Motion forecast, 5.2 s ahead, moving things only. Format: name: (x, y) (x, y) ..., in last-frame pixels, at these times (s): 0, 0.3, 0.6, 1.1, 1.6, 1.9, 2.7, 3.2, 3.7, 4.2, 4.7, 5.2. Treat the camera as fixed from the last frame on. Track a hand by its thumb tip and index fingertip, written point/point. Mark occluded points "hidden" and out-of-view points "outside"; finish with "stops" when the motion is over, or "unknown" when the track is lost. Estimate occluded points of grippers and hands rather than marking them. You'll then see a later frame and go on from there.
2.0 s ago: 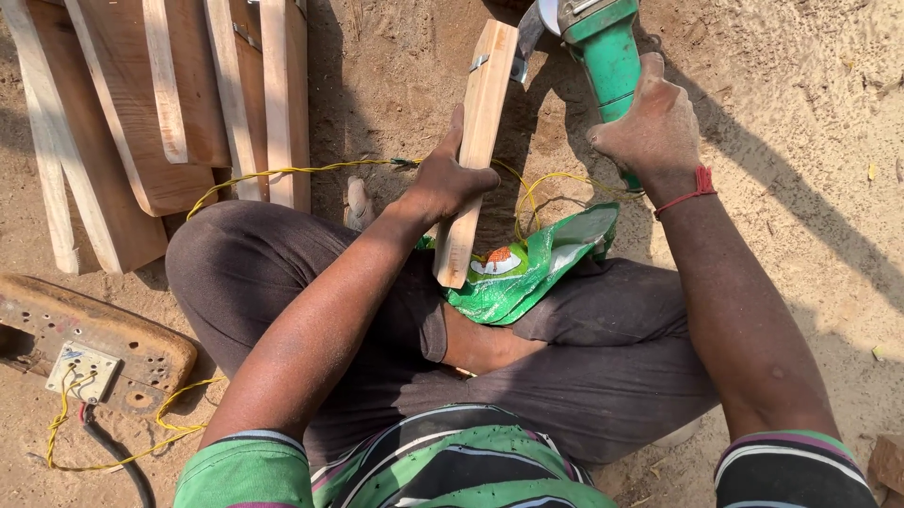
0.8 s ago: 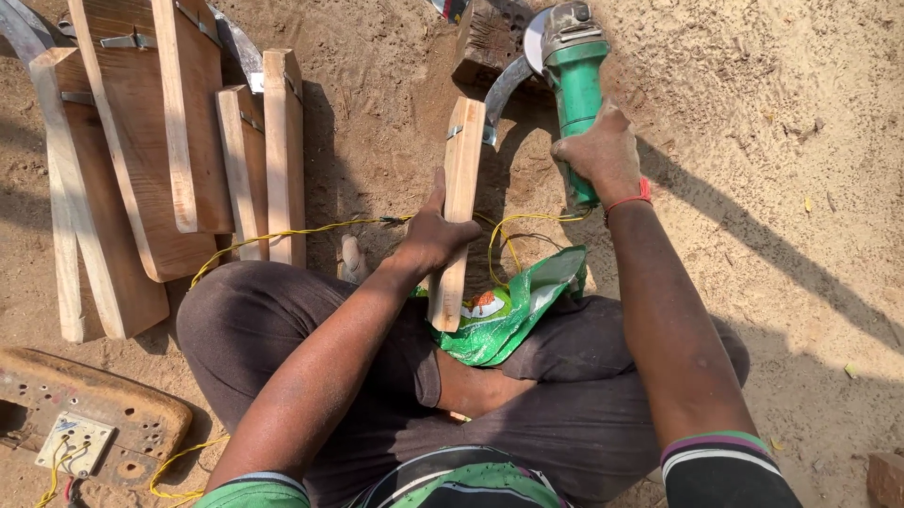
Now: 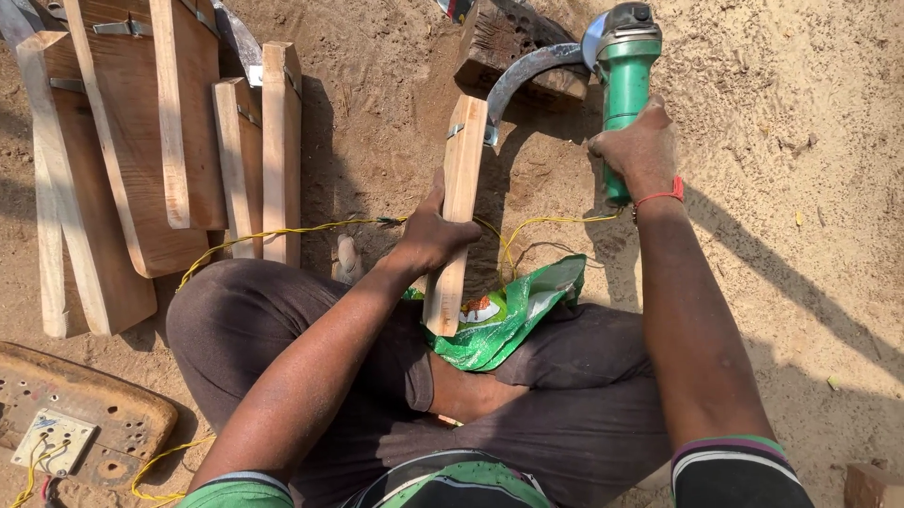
green angle grinder: (626, 85) (571, 97) (562, 107) (570, 104) (597, 119) (588, 123) (549, 154) (550, 148) (555, 141) (554, 136) (540, 152) (539, 147)
curved blade cutter on wooden base: (459, 190) (456, 193) (455, 187) (458, 189) (479, 236) (478, 236) (448, 206) (448, 205) (452, 204) (455, 213) (461, 232) (463, 239)
left hand: (472, 235)/(435, 172) (474, 233)/(431, 166) (470, 230)/(428, 164) (485, 205)/(446, 187) (504, 254)/(463, 208) (500, 250)/(463, 207) (470, 238)/(441, 171) (466, 236)/(441, 177) (468, 235)/(444, 182) (473, 245)/(447, 193) (482, 258)/(453, 206) (490, 263)/(454, 210)
right hand: (594, 144)/(639, 111) (572, 164)/(604, 116) (572, 177)/(602, 127) (564, 171)/(598, 116) (574, 175)/(614, 131) (573, 175)/(613, 135) (545, 209)/(562, 151) (546, 212)/(566, 159) (546, 208)/(571, 159) (545, 199)/(570, 160) (537, 212)/(561, 160) (533, 212)/(566, 158)

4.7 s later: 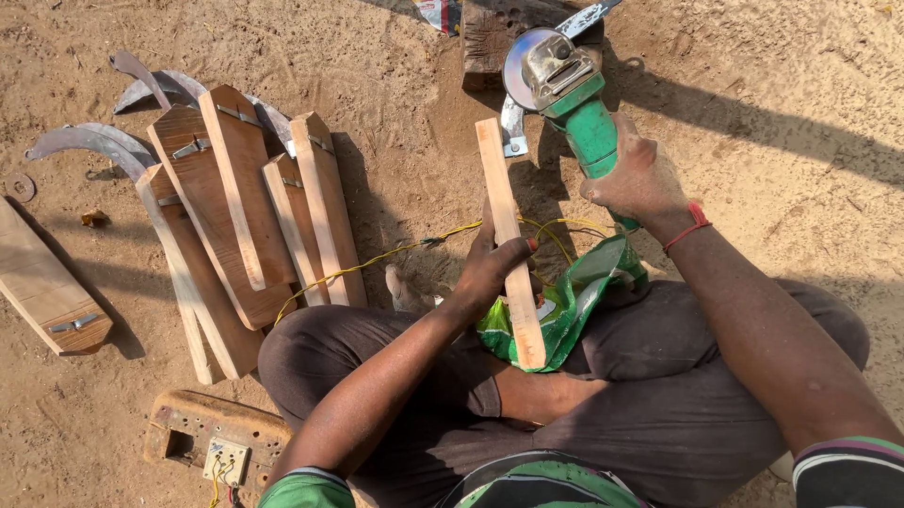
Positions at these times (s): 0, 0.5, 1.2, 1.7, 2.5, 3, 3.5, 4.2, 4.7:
green angle grinder: (581, 116) (578, 110) (595, 104) (592, 105) (604, 73) (564, 112) (600, 70) (589, 89) (599, 77)
curved blade cutter on wooden base: (506, 223) (508, 230) (516, 238) (518, 240) (503, 239) (480, 214) (480, 184) (475, 199) (490, 207)
left hand: (529, 247)/(495, 197) (535, 251)/(497, 202) (545, 258)/(502, 204) (542, 262)/(500, 217) (528, 256)/(506, 225) (500, 237)/(488, 208) (500, 207)/(488, 165) (497, 214)/(494, 189) (512, 223)/(503, 195)
right hand: (591, 182)/(608, 116) (587, 182)/(613, 113) (592, 166)/(619, 115) (591, 172)/(618, 107) (594, 150)/(635, 99) (593, 177)/(594, 113) (607, 142)/(628, 68) (590, 161)/(608, 94) (600, 150)/(625, 97)

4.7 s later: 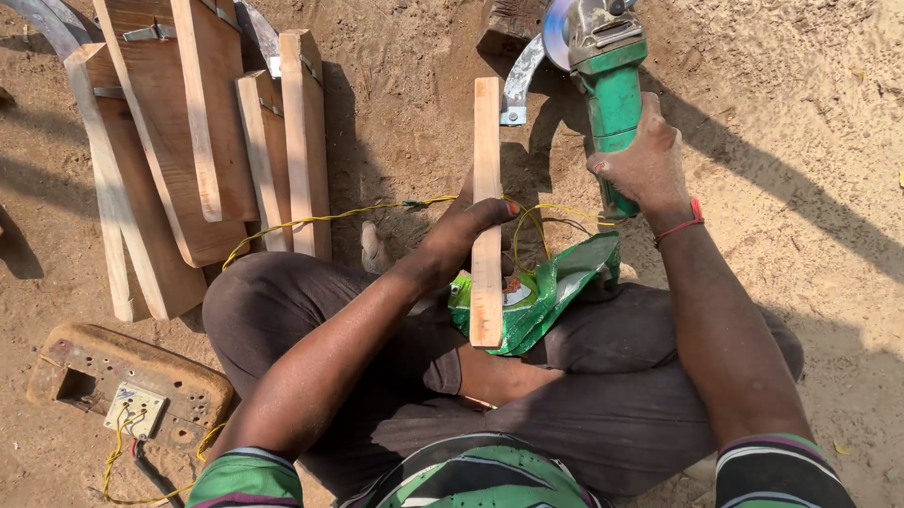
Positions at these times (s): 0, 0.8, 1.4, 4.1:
green angle grinder: (612, 85) (653, 64) (713, 71) (696, 72)
curved blade cutter on wooden base: (487, 190) (499, 201) (419, 167) (432, 6)
left hand: (511, 210)/(499, 181) (522, 223)/(490, 175) (369, 117)/(468, 135) outside
right hand: (598, 157)/(630, 111) (616, 134)/(657, 89) (664, 135)/(692, 103) (657, 131)/(693, 94)

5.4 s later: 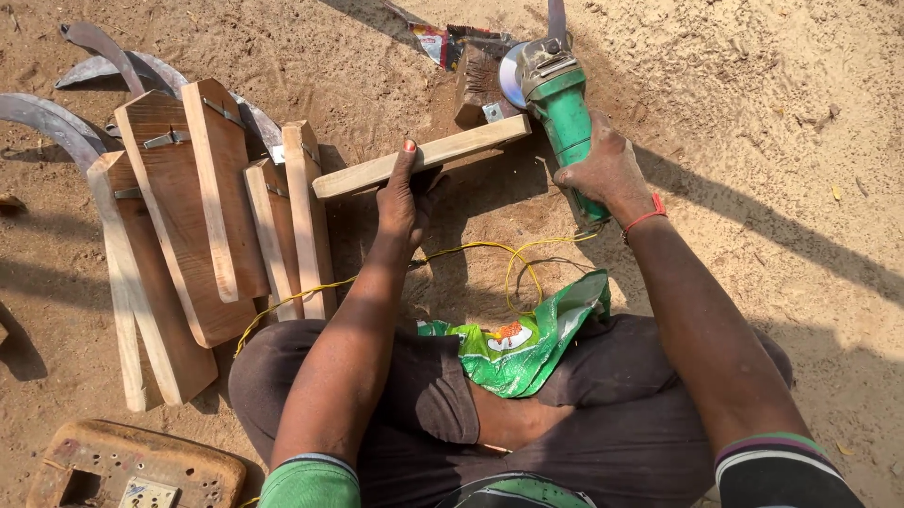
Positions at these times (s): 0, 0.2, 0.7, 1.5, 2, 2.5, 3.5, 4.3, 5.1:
green angle grinder: (561, 113) (553, 114) (569, 119) (571, 107) (580, 127) (566, 121) (583, 114) (580, 131) (579, 102)
curved blade cutter on wooden base: (431, 154) (428, 155) (423, 153) (416, 186) (430, 164) (426, 158) stops
left hand: (407, 149)/(420, 151) (407, 150)/(418, 152) (396, 143)/(411, 148) (470, 140)/(528, 152) (400, 157)/(406, 160) (396, 151)/(404, 155) (394, 151)/(404, 157) stops
right hand: (560, 174)/(585, 115) (559, 181)/(581, 113) (565, 176)/(602, 111) (564, 170)/(599, 116) (576, 190)/(604, 129) (568, 180)/(589, 124) (582, 173)/(612, 114) (577, 190)/(606, 136) (572, 158)/(601, 105)

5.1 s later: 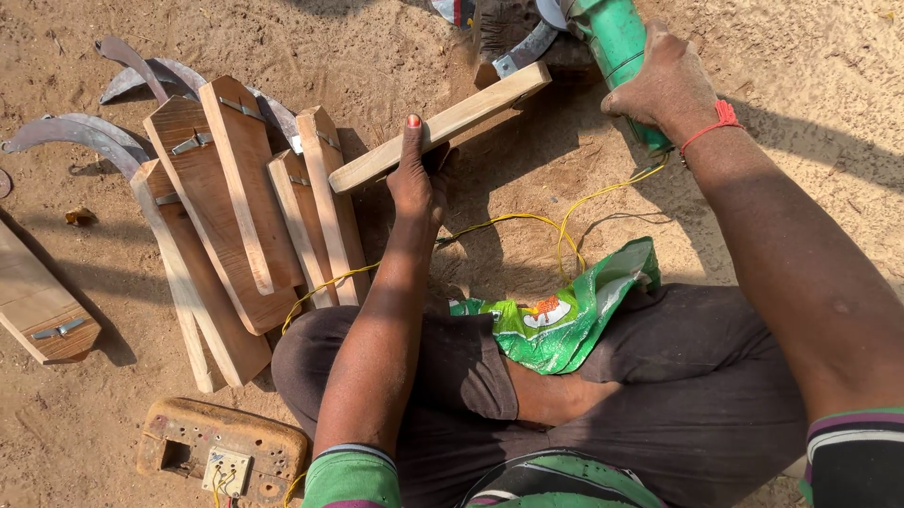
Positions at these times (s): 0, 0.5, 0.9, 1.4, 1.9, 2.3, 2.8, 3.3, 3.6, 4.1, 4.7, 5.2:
green angle grinder: (619, 40) (626, 40) (613, 75) (616, 79) (610, 52) (630, 84) (605, 102) (591, 105) (580, 136) (630, 65) (583, 120) (611, 66)
curved blade cutter on wooden base: (448, 123) (449, 123) (447, 123) (446, 123) (448, 126) (435, 131) (387, 145) (381, 138) (336, 114) (330, 109) (313, 90) (320, 105)
left hand: (413, 127)/(425, 133) (411, 126)/(422, 130) (411, 123)/(418, 130) (411, 125)/(419, 130) (431, 115)/(438, 119) (444, 109)/(448, 113) (379, 125)/(387, 133) (421, 117)/(424, 119) (387, 105)/(394, 109) (376, 102)/(386, 107) (383, 95)/(385, 102) (369, 97)/(378, 105)
right hand: (614, 107)/(647, 38) (619, 100)/(659, 24) (633, 140)/(654, 76) (632, 143)/(655, 77) (609, 112)/(636, 48) (624, 149)/(652, 103) (607, 173)/(632, 120) (599, 177)/(620, 115) (588, 206)/(608, 147) (614, 122)/(650, 59) (580, 188)/(604, 121) (612, 141)/(644, 71)

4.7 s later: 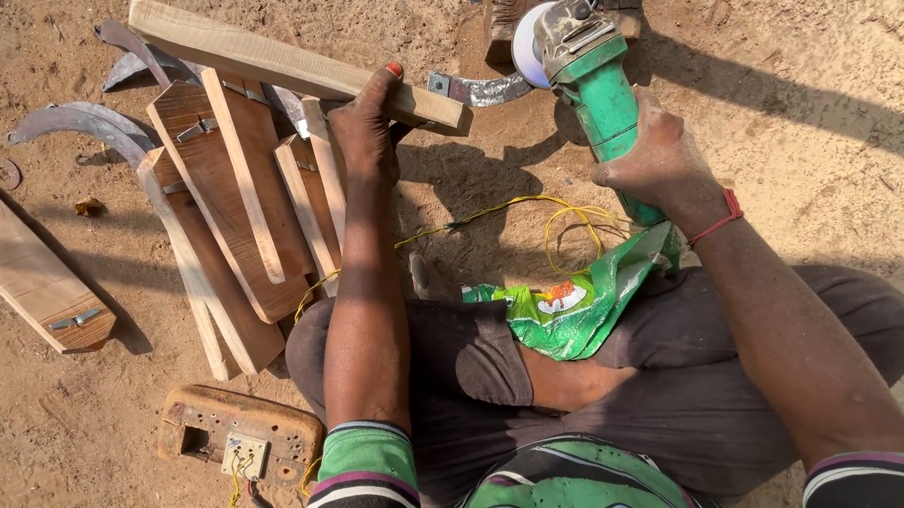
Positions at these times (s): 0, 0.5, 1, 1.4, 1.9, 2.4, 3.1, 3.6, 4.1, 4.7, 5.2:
green angle grinder: (600, 96) (631, 37) (640, 12) (642, 48) (629, 80) (640, 75) (632, 82) (616, 98) (638, 85) (605, 112) (609, 93)
curved blade cutter on wooden base: (318, 71) (326, 85) (328, 86) (329, 83) (332, 81) (330, 82) (347, 77) (370, 84) (391, 90) (387, 92) (323, 90)
left hand: (390, 74)/(392, 81) (376, 76)/(385, 85) (371, 71)/(378, 83) (372, 65)/(379, 81) (375, 64)/(377, 77) (380, 64)/(379, 74) (397, 58)/(396, 71) (401, 75)/(398, 75) (408, 88)/(410, 85) (442, 89)/(405, 73) (396, 87)/(396, 84)
right hand: (597, 168)/(623, 97) (630, 118)/(665, 42) (630, 98)/(674, 28) (634, 126)/(670, 45) (635, 156)/(665, 78) (628, 162)/(661, 99) (623, 164)/(650, 83) (625, 162)/(645, 87) (624, 158)/(652, 103) (606, 180)/(624, 127) (616, 167)/(637, 99)

